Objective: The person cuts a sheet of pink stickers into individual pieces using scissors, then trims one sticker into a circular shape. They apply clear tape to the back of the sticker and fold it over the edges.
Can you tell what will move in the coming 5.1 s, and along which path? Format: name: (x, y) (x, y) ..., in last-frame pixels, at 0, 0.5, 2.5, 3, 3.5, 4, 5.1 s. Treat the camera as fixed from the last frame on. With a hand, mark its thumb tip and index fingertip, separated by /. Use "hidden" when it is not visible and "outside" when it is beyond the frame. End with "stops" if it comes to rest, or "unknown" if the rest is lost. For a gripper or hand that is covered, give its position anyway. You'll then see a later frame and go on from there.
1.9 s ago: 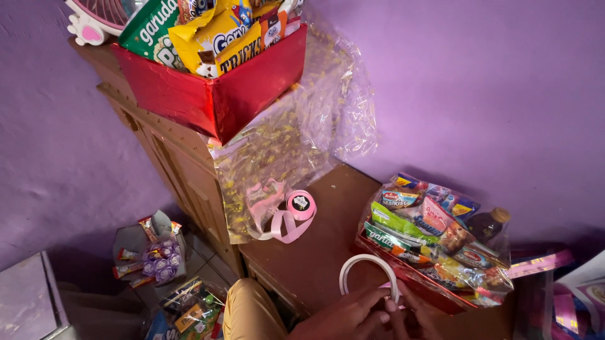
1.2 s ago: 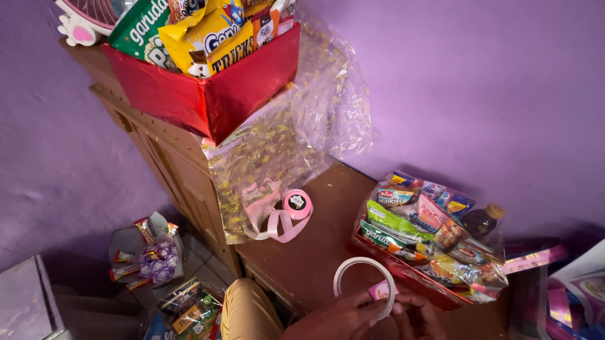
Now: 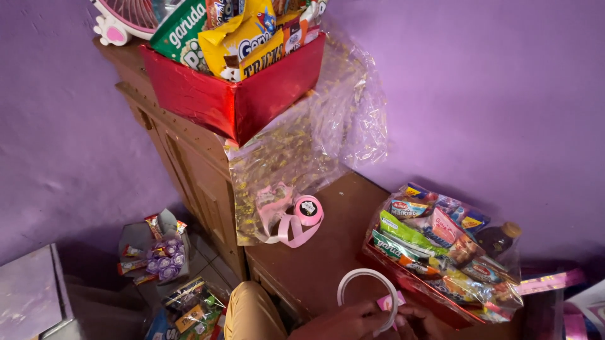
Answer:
white tape roll: (367, 299) (370, 300) hidden (392, 319) (387, 304) (396, 301) (388, 313)

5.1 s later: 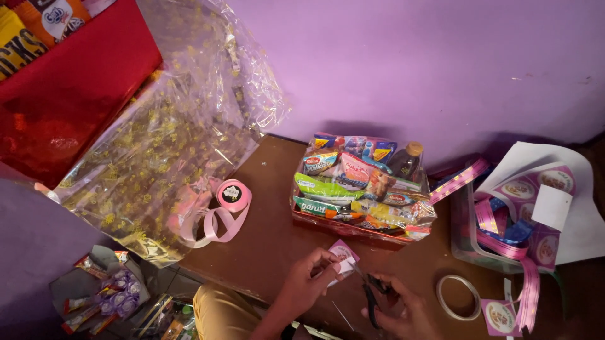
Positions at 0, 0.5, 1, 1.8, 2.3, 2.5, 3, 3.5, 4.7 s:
white tape roll: (324, 274) (326, 272) (326, 277) (331, 278) (330, 274) (330, 273) (325, 282) (313, 251) (274, 244)
black-handled scissors: (370, 291) (365, 297) (365, 301) (366, 299) (361, 295) (361, 290) (385, 285) (410, 297) (375, 295)
left hand: (338, 266)/(336, 267) (340, 268)/(338, 269) (342, 274)/(336, 242) (340, 269)/(346, 269) (335, 263)/(341, 266) (328, 258)/(329, 260) (323, 255)/(325, 254) (314, 254)/(308, 238) (323, 277)/(326, 254)
right hand: (363, 310)/(369, 276) (355, 315)/(361, 287) (356, 317)/(362, 289) (365, 317)/(366, 293) (368, 311)/(380, 311) (369, 313)/(370, 280) (378, 299)/(394, 282) (413, 304)/(427, 296) (336, 257)/(333, 252)

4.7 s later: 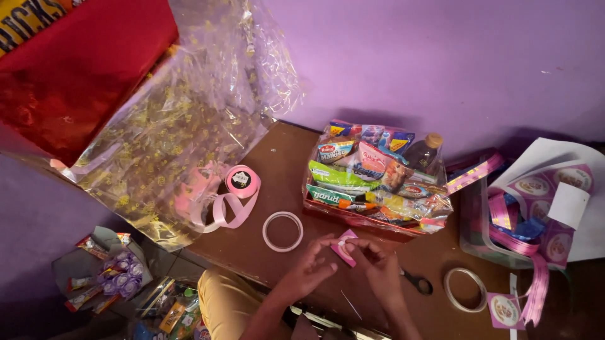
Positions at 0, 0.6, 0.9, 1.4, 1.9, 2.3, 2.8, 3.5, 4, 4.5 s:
square pink sticker: (347, 247) (354, 246) (350, 247) (356, 257) (358, 244) (347, 267) (349, 269) (353, 269) (349, 252) (346, 251)
left hand: (336, 266)/(339, 244) (351, 249)/(348, 224) (346, 246)/(345, 230) (344, 244)/(344, 243) (351, 256)/(356, 256) (338, 255)/(339, 268) (342, 258)/(337, 273) (344, 256)/(344, 262) (344, 256)/(349, 254) (347, 261)/(351, 259)
right hand: (348, 247)/(345, 242) (392, 254)/(391, 254) (397, 261)/(400, 256) (372, 257)/(389, 250) (359, 264)/(370, 254) (363, 257)/(362, 258) (355, 256)/(357, 256) (358, 255)/(356, 251) (353, 259)/(352, 251) (355, 265)/(356, 257)

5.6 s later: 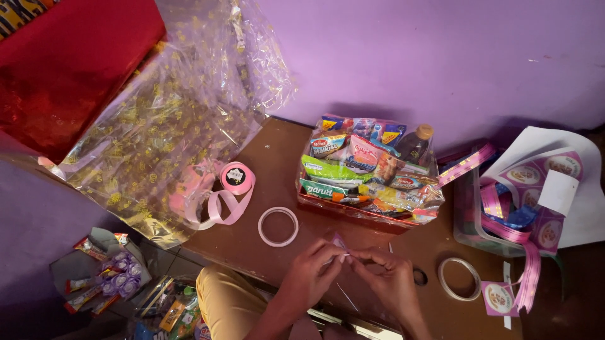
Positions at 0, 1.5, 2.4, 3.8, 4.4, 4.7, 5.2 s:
square pink sticker: (339, 248) (339, 259) (345, 256) (333, 251) (347, 242) (350, 231) (351, 222)
left hand: (342, 258)/(345, 260) (344, 260)/(349, 261) (349, 264)/(349, 264) (325, 242)/(322, 250) (336, 242)/(337, 231) (336, 220)/(335, 220) (337, 214)/(337, 213)
right hand: (349, 263)/(347, 253) (353, 264)/(352, 258) (356, 268)/(355, 261) (366, 284)/(364, 280) (356, 247)/(358, 245) (359, 232)/(358, 231) (360, 221)/(358, 224)

